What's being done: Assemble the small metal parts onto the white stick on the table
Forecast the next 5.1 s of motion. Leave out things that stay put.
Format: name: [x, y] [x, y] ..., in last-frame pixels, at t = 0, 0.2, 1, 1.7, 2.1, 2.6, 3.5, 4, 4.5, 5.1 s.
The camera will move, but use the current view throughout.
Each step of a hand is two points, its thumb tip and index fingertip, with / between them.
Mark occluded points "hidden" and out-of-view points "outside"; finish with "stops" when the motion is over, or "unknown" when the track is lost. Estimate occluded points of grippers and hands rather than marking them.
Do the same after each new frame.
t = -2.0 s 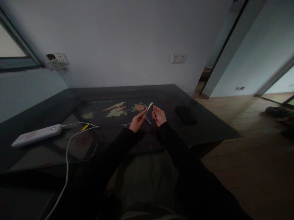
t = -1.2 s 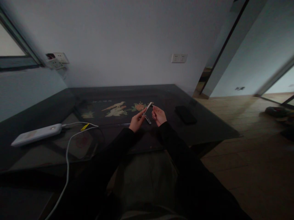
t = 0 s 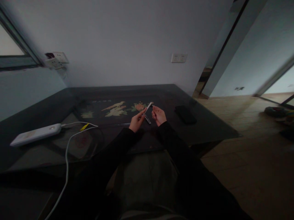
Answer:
white toothbrush: [146, 111] [148, 111] [146, 110] [147, 112] [147, 111] [148, 111] [130, 115] [130, 114] hidden hidden
razor blade cartridge: [153, 105] [152, 104] [152, 104] hidden hidden hidden [152, 106] [144, 109] [140, 112] [141, 111]
left hand: [146, 116]/[146, 109] [148, 117]/[147, 109] [147, 117]/[146, 109] [148, 117]/[148, 109] [147, 117]/[147, 109] [148, 117]/[148, 110] [129, 116]/[130, 116] [133, 113]/[134, 109] [138, 115]/[140, 113] [140, 112]/[139, 111]
right hand: [153, 106]/[152, 109] [153, 106]/[152, 108] [152, 106]/[152, 109] [153, 106]/[152, 108] [153, 106]/[152, 109] [154, 105]/[153, 109] [153, 105]/[151, 108] [141, 110]/[144, 109] [137, 114]/[140, 114] [142, 109]/[142, 112]

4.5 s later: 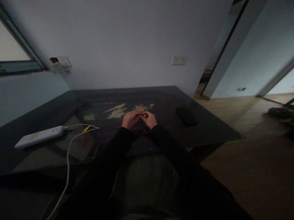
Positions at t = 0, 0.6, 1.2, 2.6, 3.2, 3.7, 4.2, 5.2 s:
silver razor handle: [149, 122] [149, 122] [149, 122] hidden [145, 118] [144, 116] hidden hidden
right hand: [138, 116]/[141, 116] [142, 111]/[143, 114] [142, 112]/[142, 113] [142, 115]/[143, 115] [145, 119]/[145, 116] [144, 118]/[144, 116] [142, 119]/[140, 119] [140, 119]/[141, 119]

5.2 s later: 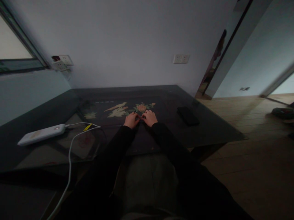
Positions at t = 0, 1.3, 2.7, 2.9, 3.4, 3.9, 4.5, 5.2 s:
razor blade cartridge: hidden [137, 111] [144, 111] stops
left hand: [139, 119]/[139, 118] [137, 109]/[138, 112] [144, 115]/[143, 108] stops
right hand: [142, 119]/[142, 118] [146, 118]/[146, 114] [150, 112]/[148, 113] stops

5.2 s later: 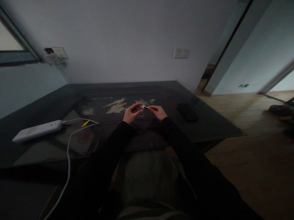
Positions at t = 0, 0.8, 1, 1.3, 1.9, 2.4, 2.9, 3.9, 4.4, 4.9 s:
white toothbrush: hidden hidden hidden hidden [125, 118] [125, 118] [125, 118] [140, 113] [153, 114] [153, 114]
silver razor handle: [147, 108] [146, 113] [147, 115] [147, 115] [153, 110] [155, 113] [158, 111] stops
razor blade cartridge: [142, 107] [140, 107] [140, 107] [140, 108] [151, 99] [151, 106] [156, 108] stops
left hand: [143, 111]/[141, 105] [140, 109]/[140, 106] [140, 108]/[139, 106] [140, 108]/[138, 107] [141, 111]/[142, 109] [146, 117]/[148, 117] [142, 114]/[143, 114] [140, 112]/[137, 109] [151, 114]/[151, 114] [151, 113]/[150, 113]
right hand: [148, 108]/[146, 109] [144, 111]/[145, 112] [143, 112]/[144, 113] [143, 114]/[144, 113] [151, 106]/[152, 106] [155, 111]/[156, 109] stops

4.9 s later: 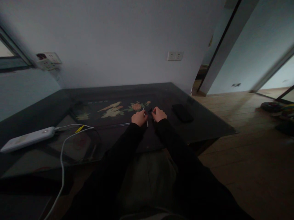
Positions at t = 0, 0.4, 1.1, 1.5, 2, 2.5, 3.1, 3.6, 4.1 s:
razor blade cartridge: [137, 117] [137, 117] [137, 117] [137, 117] [137, 117] [137, 117] [136, 111] [136, 112] [138, 110]
left hand: [147, 116]/[145, 115] [130, 114]/[131, 113] [134, 118]/[135, 117] [133, 118]/[135, 117] [135, 117]/[136, 117] [135, 117]/[136, 117] [136, 114]/[135, 110] [138, 115]/[136, 110] [135, 108]/[142, 112]
right hand: [153, 113]/[154, 112] [146, 110]/[145, 111] [139, 117]/[138, 116] [139, 118]/[138, 116] [139, 117]/[138, 117] [138, 117]/[138, 117] [138, 112]/[138, 113] [138, 112]/[139, 113] [138, 108]/[138, 109]

